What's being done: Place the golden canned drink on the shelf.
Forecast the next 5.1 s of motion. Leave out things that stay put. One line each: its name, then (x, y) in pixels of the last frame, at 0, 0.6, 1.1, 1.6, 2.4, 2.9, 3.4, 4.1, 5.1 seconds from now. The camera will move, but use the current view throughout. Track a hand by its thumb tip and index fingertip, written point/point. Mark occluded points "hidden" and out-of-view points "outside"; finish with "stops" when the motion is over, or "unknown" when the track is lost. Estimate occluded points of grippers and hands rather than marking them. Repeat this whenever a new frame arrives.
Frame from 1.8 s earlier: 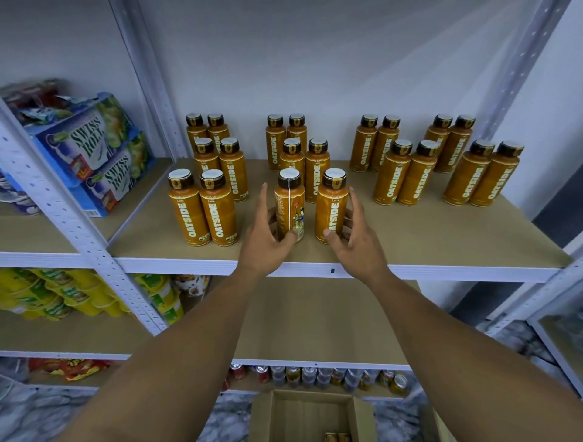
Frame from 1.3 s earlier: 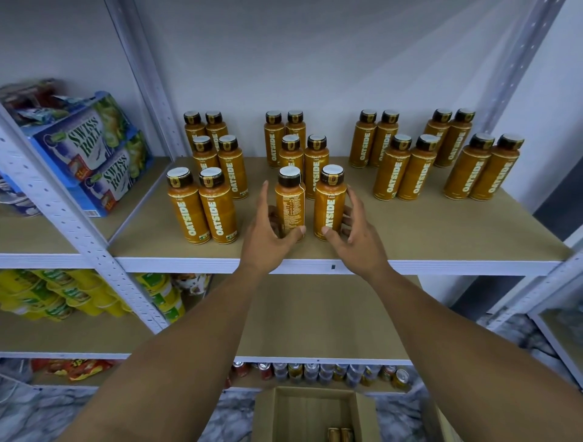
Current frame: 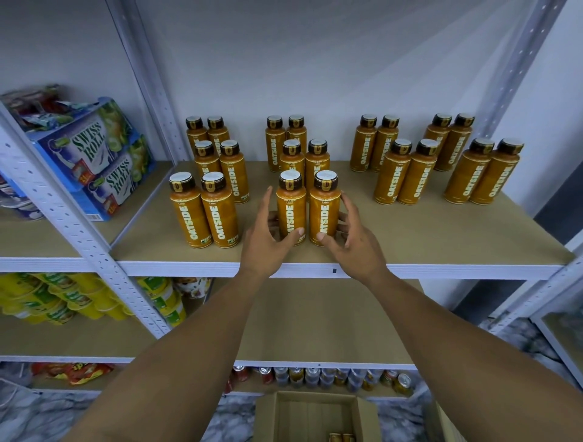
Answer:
golden Oatside bottle: (291, 208) (287, 208) (286, 210) (278, 209) (280, 211) (282, 210) (282, 209) (282, 210) (282, 219)
golden Oatside bottle: (324, 208) (318, 210) (316, 210) (307, 209) (310, 212) (311, 210) (311, 209) (311, 211) (312, 219)
left hand: (303, 228)/(267, 187) (301, 230)/(263, 185) (290, 207)/(281, 167) (283, 205)/(270, 168) (285, 207)/(274, 170) (287, 207)/(274, 169) (287, 209)/(275, 170) (287, 210)/(273, 169) (302, 335)/(293, 308)
right hand: (318, 232)/(343, 191) (310, 235)/(337, 192) (311, 205)/(322, 166) (302, 203)/(314, 166) (306, 203)/(317, 166) (306, 203)/(318, 166) (307, 205)/(319, 166) (307, 209)/(319, 166) (332, 319)/(340, 302)

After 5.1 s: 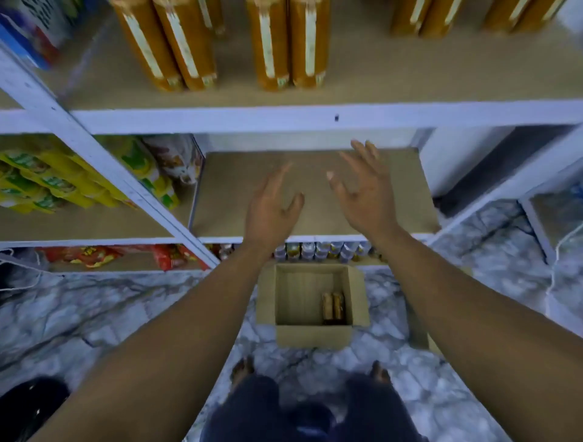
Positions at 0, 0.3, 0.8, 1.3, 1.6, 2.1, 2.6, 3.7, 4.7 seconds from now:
golden Oatside bottle: (327, 307) (327, 307) (327, 307) (327, 307) (327, 307) (308, 304) (310, 297) (326, 230) (414, 36)
golden Oatside bottle: (338, 307) (338, 307) (338, 307) (333, 299) (328, 300) (319, 300) (321, 293) (381, 234) outside
left hand: (298, 192)/(288, 165) (296, 255)/(294, 241) (314, 298)/(313, 289) (328, 299)/(321, 284) (311, 297)/(305, 285) (311, 301)/(301, 288) (315, 304)/(299, 287) (337, 237)/(322, 215) (456, 1)/outside
right hand: (332, 172)/(340, 157) (349, 257)/(358, 248) (340, 302)/(343, 296) (338, 299)/(343, 291) (337, 300)/(342, 291) (319, 308)/(328, 296) (324, 302)/(335, 290) (366, 246)/(385, 230) outside

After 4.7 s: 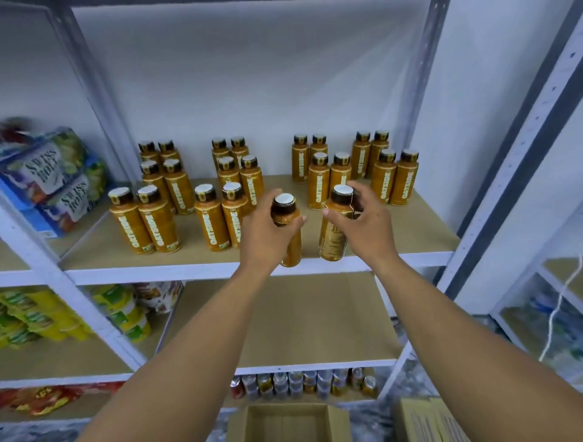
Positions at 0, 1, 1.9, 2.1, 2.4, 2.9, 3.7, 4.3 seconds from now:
golden Oatside bottle: (288, 231) (308, 196) (317, 191) (313, 193) stops
golden Oatside bottle: (337, 223) (335, 208) stops
left hand: (305, 216)/(280, 189) (310, 215)/(288, 181) (325, 223)/(289, 183) (317, 227)/(285, 187) stops
right hand: (323, 210)/(343, 182) (329, 211)/(346, 179) (334, 218)/(351, 188) (332, 217)/(353, 187) (333, 220)/(352, 189) (329, 222)/(352, 190) stops

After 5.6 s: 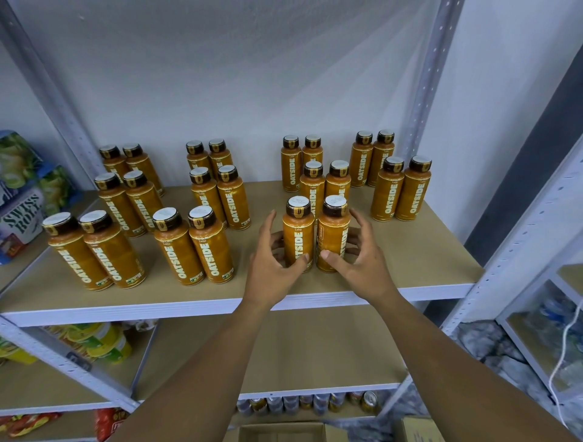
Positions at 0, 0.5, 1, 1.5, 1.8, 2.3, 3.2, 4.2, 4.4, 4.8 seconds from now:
left hand: (307, 254)/(271, 212) (308, 255)/(271, 212) (308, 255)/(271, 212) (309, 257)/(272, 213) (309, 253)/(270, 211) (305, 231)/(287, 191) (301, 232)/(289, 191) (303, 232)/(288, 190) (301, 228)/(285, 187) (300, 227)/(290, 190)
right hand: (322, 251)/(350, 208) (324, 251)/(351, 209) (327, 252)/(352, 212) (324, 253)/(344, 216) (323, 253)/(344, 215) (330, 225)/(338, 188) (328, 232)/(337, 193) stops

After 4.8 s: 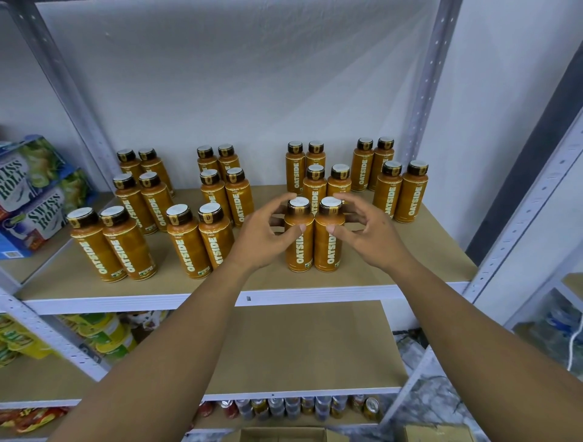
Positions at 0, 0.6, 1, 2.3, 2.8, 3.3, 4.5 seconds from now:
golden Oatside bottle: (314, 186) (314, 186) (314, 186) (314, 186) (315, 189) (315, 189) (301, 188)
golden Oatside bottle: (339, 182) (339, 182) (339, 182) (339, 182) (339, 188) (339, 188) (325, 187)
left hand: (302, 224)/(292, 189) (303, 225)/(293, 191) (303, 226)/(294, 191) (312, 147)/(306, 128) (323, 180)/(319, 157) (321, 184)/(319, 160) (305, 187)/(305, 166)
right hand: (328, 226)/(334, 191) (327, 226)/(333, 192) (328, 226)/(333, 191) (354, 149)/(353, 136) (339, 176)/(339, 155) (336, 183)/(335, 163) (321, 186)/(322, 163)

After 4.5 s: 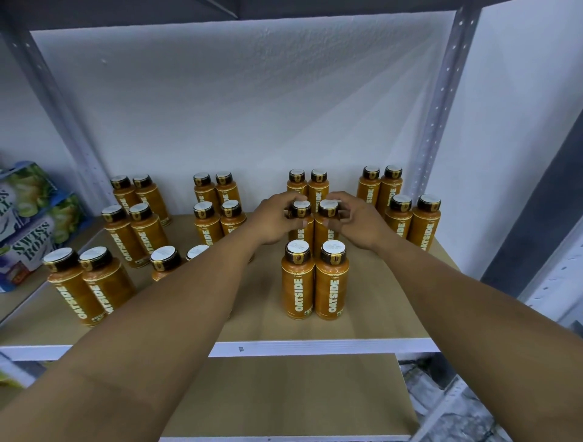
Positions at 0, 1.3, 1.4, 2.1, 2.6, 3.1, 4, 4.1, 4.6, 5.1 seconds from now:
golden Oatside bottle: (302, 224) (297, 224) (297, 223) (296, 223) (296, 223) (299, 206) stops
golden Oatside bottle: (424, 224) (424, 224) (424, 224) (424, 224) (424, 224) (424, 224) (424, 224) (425, 226) (424, 226) (414, 229)
left hand: (306, 222)/(306, 199) (302, 220)/(302, 196) (303, 220)/(302, 195) (302, 220)/(301, 195) (302, 220)/(301, 195) (310, 187)/(304, 169) (405, 207)/(404, 182) (407, 209)/(406, 184) (405, 215)/(406, 195) (395, 217)/(395, 198)
right hand: (323, 222)/(325, 195) (319, 221)/(322, 194) (319, 221)/(322, 194) (317, 220)/(322, 194) (317, 220)/(323, 194) (341, 194)/(344, 182) (429, 204)/(438, 184) (426, 207)/(434, 187) (424, 211)/(430, 192) (412, 214)/(418, 194)

